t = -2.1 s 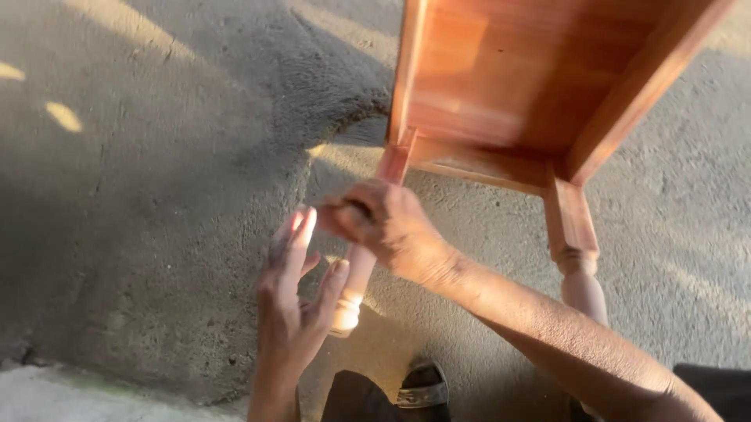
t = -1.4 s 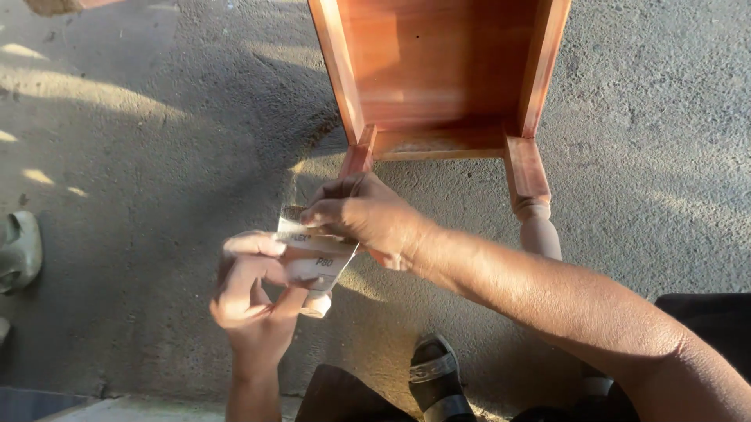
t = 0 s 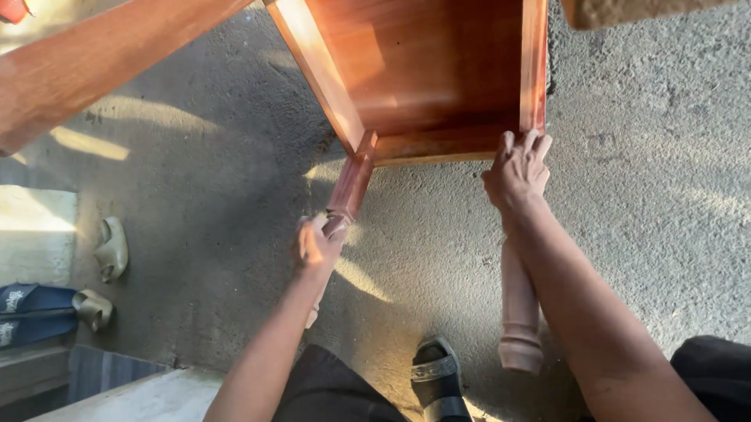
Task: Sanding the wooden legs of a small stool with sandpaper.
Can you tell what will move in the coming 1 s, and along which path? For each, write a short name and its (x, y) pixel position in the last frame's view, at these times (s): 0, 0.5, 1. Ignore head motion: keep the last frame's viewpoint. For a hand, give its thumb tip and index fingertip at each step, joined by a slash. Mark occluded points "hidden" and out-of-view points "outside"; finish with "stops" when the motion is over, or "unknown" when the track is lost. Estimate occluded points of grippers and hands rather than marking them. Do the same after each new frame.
folded piece of sandpaper: (325, 225) (326, 231) (327, 245)
right hand: (492, 179)/(509, 141) (490, 178)/(510, 139) (598, 86)/(604, 67)

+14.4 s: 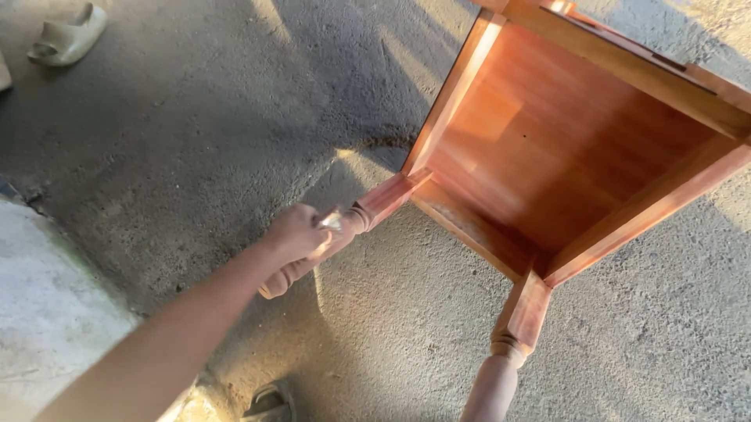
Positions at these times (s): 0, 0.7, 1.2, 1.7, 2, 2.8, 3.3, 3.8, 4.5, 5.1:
folded piece of sandpaper: (330, 220) (332, 216) (332, 223) (301, 212) (331, 258) (357, 226) (355, 218) stops
left hand: (330, 233)/(319, 227) (336, 231)/(319, 229) (338, 233)/(323, 223) (291, 210)/(282, 200) (327, 259)/(309, 227) (298, 254)/(298, 235) (296, 254)/(300, 235) (298, 263)/(302, 241) stops

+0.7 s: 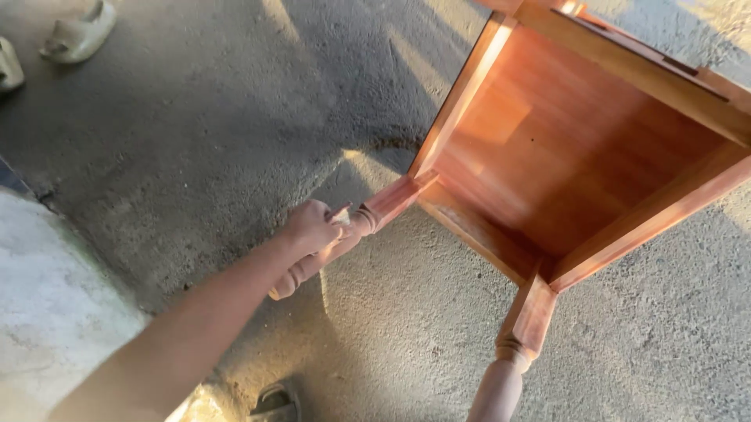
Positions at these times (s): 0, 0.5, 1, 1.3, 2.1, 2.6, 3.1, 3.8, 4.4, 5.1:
folded piece of sandpaper: (339, 218) (339, 225) (310, 214) (339, 261) (364, 228) (362, 220) (358, 224) (359, 230) (358, 224) (375, 260)
left hand: (343, 233)/(326, 230) (345, 235)/(330, 225) (300, 212)/(291, 202) (335, 261)/(317, 230) (306, 256)/(305, 236) (304, 256)/(308, 237) (306, 265)/(310, 243) (307, 262)/(309, 244) stops

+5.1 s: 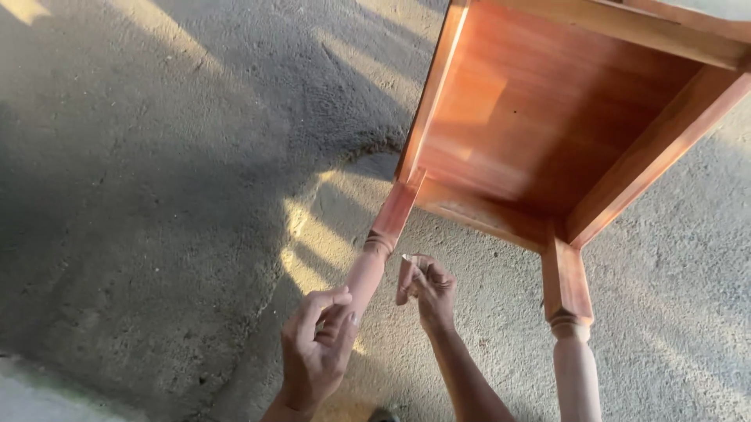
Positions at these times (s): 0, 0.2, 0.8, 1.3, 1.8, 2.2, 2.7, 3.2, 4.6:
folded piece of sandpaper: (406, 279) (394, 262) (385, 258) (385, 258) (385, 258) (386, 258) (385, 254) (397, 292) (385, 269)
right hand: (414, 265)/(408, 264) (396, 257)/(395, 257) (385, 255)/(390, 250) (384, 253)/(383, 252) (381, 255)/(383, 253) (385, 252)/(385, 250) (379, 252)/(384, 250) (399, 274)/(397, 280) (391, 252)/(394, 261)

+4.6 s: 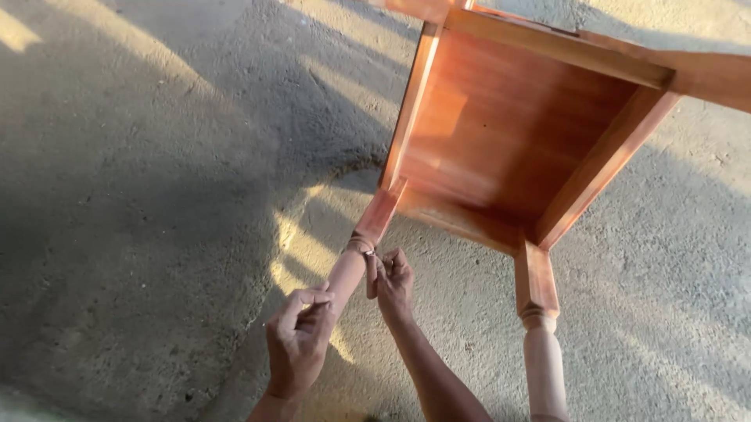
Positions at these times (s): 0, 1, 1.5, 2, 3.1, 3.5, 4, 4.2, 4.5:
folded piece of sandpaper: (372, 274) (373, 277) (381, 288) (388, 286) (364, 250) (362, 252) (400, 245) (351, 244) (344, 241)
left hand: (331, 304)/(328, 299) (331, 308)/(327, 305) (331, 304)/(327, 302) (332, 310)/(326, 305) (308, 298)/(305, 294) (315, 298)/(311, 295) (312, 292)/(310, 294) (317, 296)/(313, 296) (318, 298)/(315, 298)
right hand: (377, 257)/(381, 266) (377, 262)/(379, 267) (389, 271)/(389, 278) (395, 287)/(398, 294) (351, 249)/(358, 246) (343, 246)/(354, 245) (388, 233)/(389, 235) (339, 230)/(350, 226) (361, 251)/(350, 239)

